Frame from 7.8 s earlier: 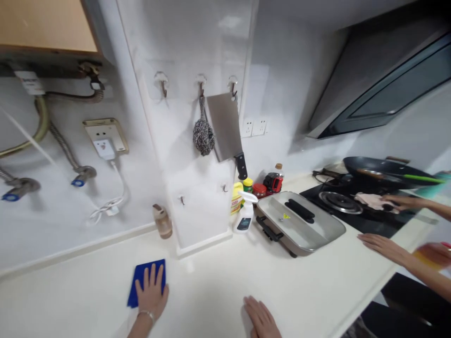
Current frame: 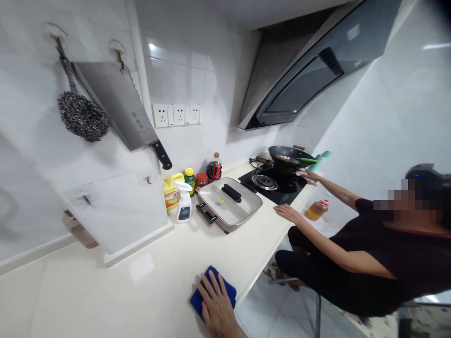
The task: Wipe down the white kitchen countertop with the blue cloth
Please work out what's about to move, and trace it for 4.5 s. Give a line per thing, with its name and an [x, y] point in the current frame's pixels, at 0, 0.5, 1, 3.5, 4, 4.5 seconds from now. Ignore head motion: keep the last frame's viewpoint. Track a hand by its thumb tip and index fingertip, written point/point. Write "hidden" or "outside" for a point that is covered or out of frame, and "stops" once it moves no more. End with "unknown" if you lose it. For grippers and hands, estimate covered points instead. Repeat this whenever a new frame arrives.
blue cloth: [214, 294] [240, 269] [239, 281] [167, 248] [165, 251] [148, 283]
right hand: [205, 305]/[199, 283] [231, 268]/[226, 254] [229, 278]/[228, 261] unknown

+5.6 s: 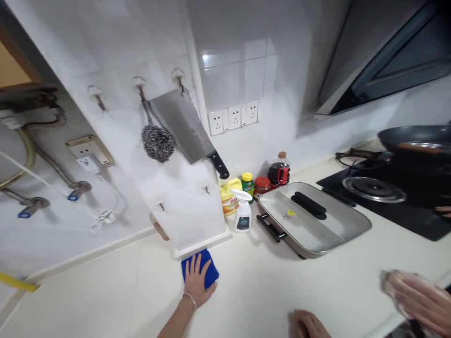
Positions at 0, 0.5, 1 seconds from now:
blue cloth: [200, 269] [254, 263] [267, 245]
left hand: [213, 283]/[209, 260] [269, 282]/[264, 255] [284, 259]/[278, 239]

